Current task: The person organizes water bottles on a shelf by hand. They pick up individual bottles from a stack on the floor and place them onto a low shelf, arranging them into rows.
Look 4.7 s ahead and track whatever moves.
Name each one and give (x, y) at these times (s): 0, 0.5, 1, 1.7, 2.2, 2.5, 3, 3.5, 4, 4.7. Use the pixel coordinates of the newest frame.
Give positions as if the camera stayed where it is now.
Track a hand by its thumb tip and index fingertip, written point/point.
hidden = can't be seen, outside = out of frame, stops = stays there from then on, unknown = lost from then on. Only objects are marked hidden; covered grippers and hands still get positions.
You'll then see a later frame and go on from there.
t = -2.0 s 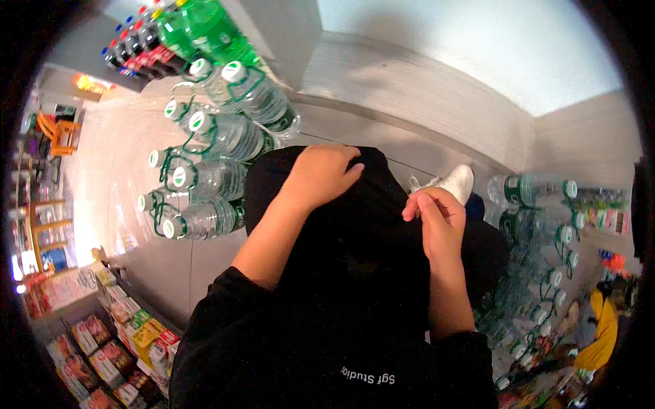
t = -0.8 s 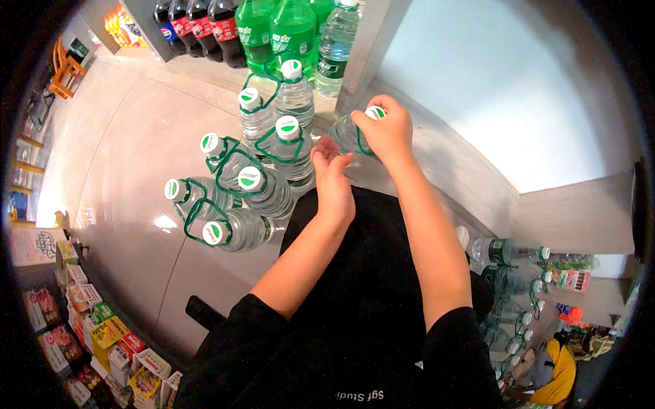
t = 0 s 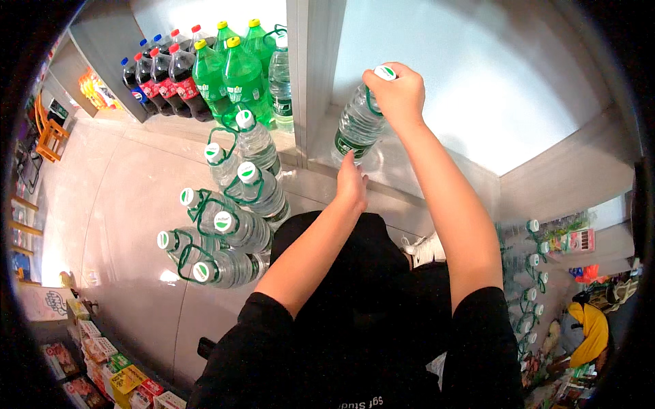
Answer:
clear water bottle with green label and handle: (361, 119) (351, 103) (350, 95) (350, 95) (349, 81) (349, 75) (349, 77) (348, 73) (347, 78) (347, 78)
left hand: (351, 151)/(348, 157) (340, 120)/(341, 130) (344, 115)/(343, 131) (337, 124)/(339, 130) (343, 113)/(337, 123) (339, 111)/(337, 115) (336, 112)/(335, 114) (337, 113)/(336, 118) (376, 158)/(371, 155) (384, 247)/(384, 238)
right hand: (368, 75)/(375, 77) (352, 66)/(361, 66) (346, 61)/(359, 63) (340, 118)/(363, 106) (338, 103)/(355, 94) (339, 97)/(354, 89) (351, 77)/(378, 64) (375, 54)/(379, 51) (383, 171)/(383, 169) (421, 231)/(438, 204)

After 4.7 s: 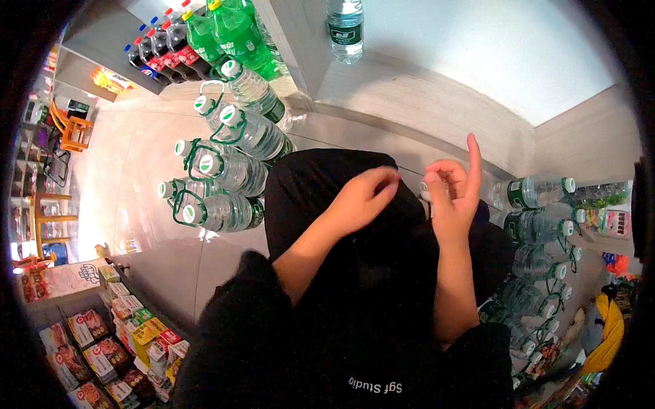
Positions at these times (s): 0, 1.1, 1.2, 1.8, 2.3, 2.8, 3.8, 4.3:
clear water bottle with green label and handle: (259, 136) (266, 132) (271, 128) (367, 68) (388, 49) (388, 47) (390, 44) (388, 55)
left hand: (395, 188)/(397, 179) (299, 189)/(293, 171) (297, 188)/(292, 172) (390, 124)/(345, 77) (403, 95)/(363, 52) (404, 86)/(366, 51) (398, 86)/(365, 58) (386, 97)/(360, 91)
right hand: (434, 171)/(455, 140) (258, 112)/(275, 100) (270, 103)/(286, 96) (367, 21)/(389, 27) (386, 14)/(405, 20) (387, 18)/(406, 24) (411, 12)/(415, 16) (426, 42)/(423, 33)

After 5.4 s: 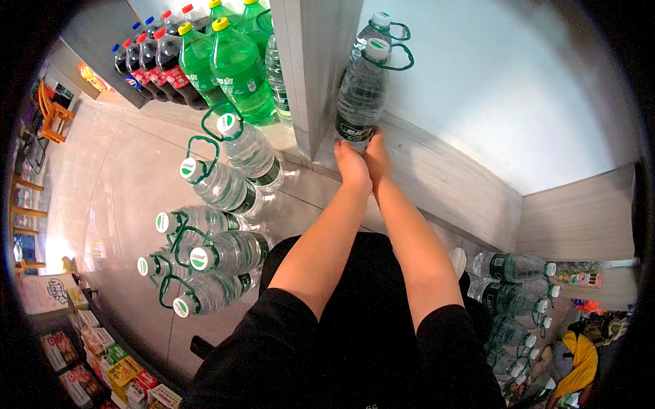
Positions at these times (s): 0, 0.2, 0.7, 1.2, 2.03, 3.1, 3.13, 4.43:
left hand: (345, 142)/(343, 140) (337, 135)/(347, 138) (339, 134)/(342, 127) (370, 153)/(372, 156) (384, 248)/(380, 238) (406, 249)/(402, 240) (408, 251)/(405, 243) (247, 293)/(209, 269)
right hand: (346, 146)/(369, 127) (343, 141)/(368, 122) (349, 133)/(365, 124) (358, 165)/(367, 158) (382, 251)/(384, 243) (390, 246)/(387, 237) (388, 245)/(384, 237) (197, 309)/(193, 284)

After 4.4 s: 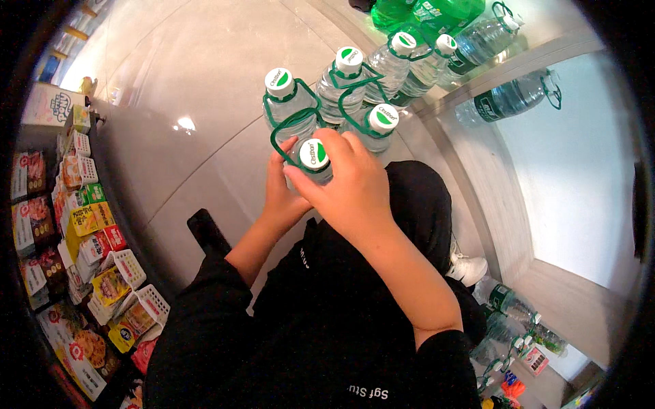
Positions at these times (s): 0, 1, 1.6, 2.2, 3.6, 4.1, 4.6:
clear water bottle with green label and handle: (310, 169) (551, 327) (558, 254) (554, 195) (545, 180) (530, 171) (532, 150)
left hand: (329, 188)/(297, 142) (431, 274)/(451, 177) (527, 256)/(551, 200) (533, 204)/(544, 156) (501, 186)/(500, 151) (479, 177)/(471, 166) (484, 167)/(476, 153)
right hand: (296, 171)/(320, 139) (584, 333)/(581, 324) (582, 210)/(581, 213) (571, 169)/(570, 172) (529, 182)/(555, 182) (493, 173)/(519, 177) (497, 151)/(521, 156)

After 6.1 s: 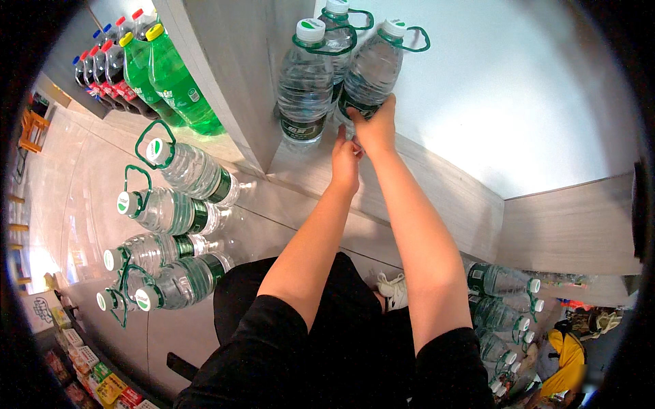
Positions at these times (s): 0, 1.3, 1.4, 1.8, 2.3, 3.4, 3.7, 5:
clear water bottle with green label and handle: (127, 297) (127, 297) (127, 297) (145, 286) (131, 308) outside (393, 334) (381, 145)
left hand: (356, 143)/(344, 125) (180, 318)/(169, 310) (165, 310)/(149, 302) (179, 286)/(150, 267) (177, 285)/(147, 264) outside/(143, 322) (389, 321)/(341, 204) (392, 172)/(351, 116)
right hand: (351, 109)/(382, 96) (202, 280)/(205, 272) (177, 307)/(176, 298) (128, 330)/(103, 306) (122, 298)/(120, 275) unknown

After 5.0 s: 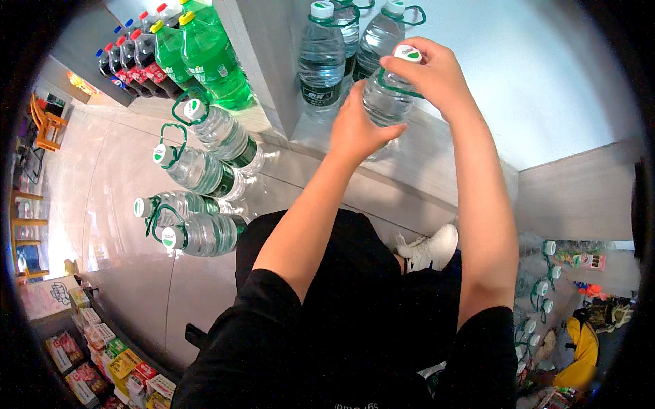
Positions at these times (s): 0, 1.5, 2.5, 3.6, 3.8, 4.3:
clear water bottle with green label and handle: (388, 100) (376, 83) (370, 72) (372, 74) stops
left hand: (402, 129)/(361, 82) (365, 136)/(348, 127) (354, 129)/(335, 114) (352, 115)/(347, 113) stops
right hand: (384, 65)/(394, 55) (351, 122)/(380, 110) (361, 101)/(405, 84) (411, 86)/(394, 89) (393, 88)/(375, 86) (392, 90)/(375, 89)

